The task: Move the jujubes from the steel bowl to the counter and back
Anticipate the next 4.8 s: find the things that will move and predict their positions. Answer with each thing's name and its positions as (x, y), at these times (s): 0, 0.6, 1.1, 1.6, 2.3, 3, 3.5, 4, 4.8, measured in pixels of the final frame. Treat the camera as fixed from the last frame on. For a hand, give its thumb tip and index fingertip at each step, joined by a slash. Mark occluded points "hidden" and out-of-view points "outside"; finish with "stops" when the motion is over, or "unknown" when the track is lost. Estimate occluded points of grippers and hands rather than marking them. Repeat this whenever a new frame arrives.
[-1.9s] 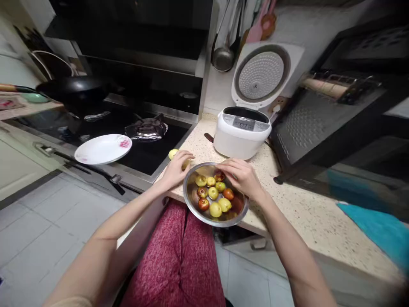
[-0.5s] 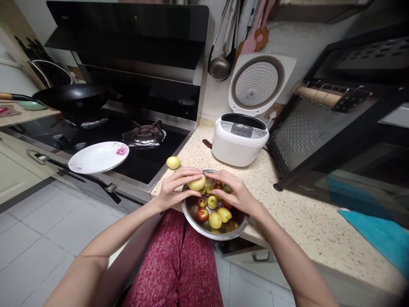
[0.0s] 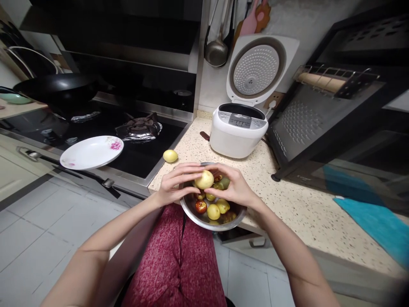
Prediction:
steel bowl: (213, 199) (213, 199) (213, 199) (213, 199) (213, 199) (213, 199) (213, 195) (214, 194) (202, 161)
large pale yellow fruit: (204, 179) (209, 181) (210, 180) (212, 180) stops
large yellow-green fruit: (170, 156) (174, 157) (174, 152) (198, 176) (208, 198) (186, 164) stops
left hand: (199, 190)/(203, 176) (177, 161)/(179, 150) (175, 159)/(181, 150) (198, 186)/(208, 172) (212, 210)/(222, 196) (191, 175)/(198, 174) (187, 182)/(194, 174) (207, 198)/(211, 171) (201, 176)/(192, 146)
right hand: (205, 190)/(202, 170) (211, 189)/(206, 176) (209, 187)/(205, 173) (208, 187)/(204, 169) (215, 171)/(209, 170) (225, 158)/(220, 162) (241, 167)/(237, 172) (230, 180)/(239, 193) (213, 143)/(218, 147)

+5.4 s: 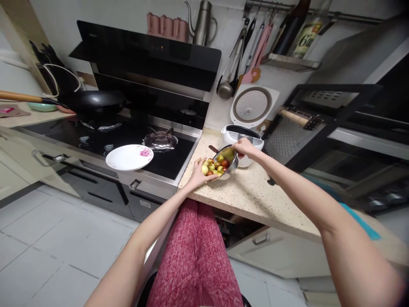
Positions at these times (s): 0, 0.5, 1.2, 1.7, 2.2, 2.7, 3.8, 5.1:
steel bowl: (224, 163) (230, 161) (236, 162) (238, 163) (256, 183) (245, 204) (236, 206) (240, 205)
left hand: (218, 177)/(207, 158) (218, 179)/(208, 160) (216, 179)/(210, 161) (223, 188)/(224, 165) (221, 189)/(227, 180) (220, 181)/(226, 172) (216, 183)/(223, 184) (214, 187)/(222, 183)
right hand: (230, 150)/(233, 151) (234, 150)/(237, 150) (237, 148)/(238, 150) (236, 146)/(236, 149) (266, 167)/(274, 173) (260, 190)/(270, 202) (226, 173)/(223, 171) (232, 194)/(228, 193)

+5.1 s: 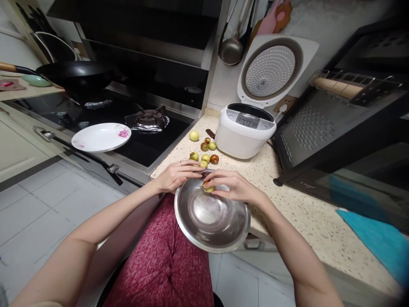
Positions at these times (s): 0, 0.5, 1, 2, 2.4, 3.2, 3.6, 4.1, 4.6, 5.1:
steel bowl: (212, 211) (212, 212) (211, 210) (212, 210) (212, 212) (213, 212) (212, 212) (214, 212) (220, 242) (220, 263)
red and yellow jujube: (208, 187) (213, 193) (210, 201) stops
red-brown jujube: (214, 159) (214, 159) (214, 159) (220, 162) (208, 187) (206, 192) (201, 205) stops
left hand: (185, 182)/(202, 177) (185, 181)/(203, 177) (186, 181)/(203, 178) (186, 181)/(203, 178) (186, 181)/(204, 177) (186, 182)/(203, 178) (184, 186)/(203, 180) (188, 249)/(202, 224) (199, 260)/(198, 255) outside/(180, 269)
right hand: (211, 193)/(204, 191) (212, 199)/(210, 195) (226, 160)/(222, 159) (220, 169)/(219, 159) (212, 194)/(203, 186) (210, 194)/(200, 188) (215, 169)/(213, 166) (213, 174)/(210, 171) (214, 171)/(210, 168) (207, 187)/(204, 175)

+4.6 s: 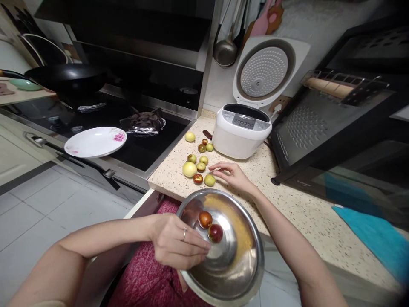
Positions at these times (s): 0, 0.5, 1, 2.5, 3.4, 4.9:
steel bowl: (220, 246) (221, 267) (208, 237) (215, 233) (213, 242) (216, 206)
yellow-green jujube: (210, 180) (210, 180) (216, 170) (211, 230) (216, 205) (216, 205)
mottled red jujube: (198, 179) (198, 179) (198, 179) (198, 179) (197, 180) (206, 206)
left hand: (200, 266)/(199, 260) outside/(181, 275) (177, 271)/(171, 249) (179, 283)/(184, 250) (183, 293)/(182, 252) (181, 170)/(187, 161)
right hand: (212, 173)/(208, 170) (206, 189)/(202, 177) (212, 177)/(209, 165) (216, 238)/(201, 235) (196, 187)/(194, 176) (209, 214)/(199, 208)

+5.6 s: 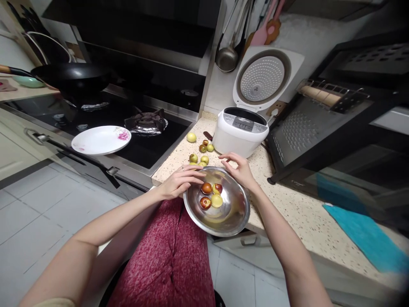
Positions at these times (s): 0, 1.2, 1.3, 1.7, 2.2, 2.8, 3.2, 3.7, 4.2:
yellow-green jujube: (204, 159) (222, 164) (219, 174) (224, 192) (229, 197) (223, 204) stops
left hand: (190, 186)/(204, 184) (188, 212)/(198, 196) (189, 211)/(199, 196) (188, 211)/(197, 195) (188, 211)/(197, 195) (188, 211)/(197, 196) stops
right hand: (222, 160)/(218, 159) (222, 170)/(219, 160) (220, 180)/(215, 169) (226, 199)/(216, 191) (232, 202)/(220, 197) (226, 199)/(218, 196) (224, 166)/(220, 168) (204, 153)/(200, 148) (209, 151)/(205, 146)

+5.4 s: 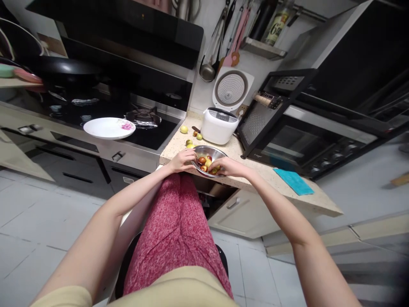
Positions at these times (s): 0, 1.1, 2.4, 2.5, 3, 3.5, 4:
green jujube with brown patch: (189, 142) (189, 142) (201, 156) (201, 159) (199, 163) stops
right hand: (218, 173)/(207, 174) (196, 140)/(194, 140) (204, 158)/(199, 153) (204, 161)/(198, 157) (203, 163)/(197, 161) (210, 140)/(206, 141) (199, 140)/(195, 136)

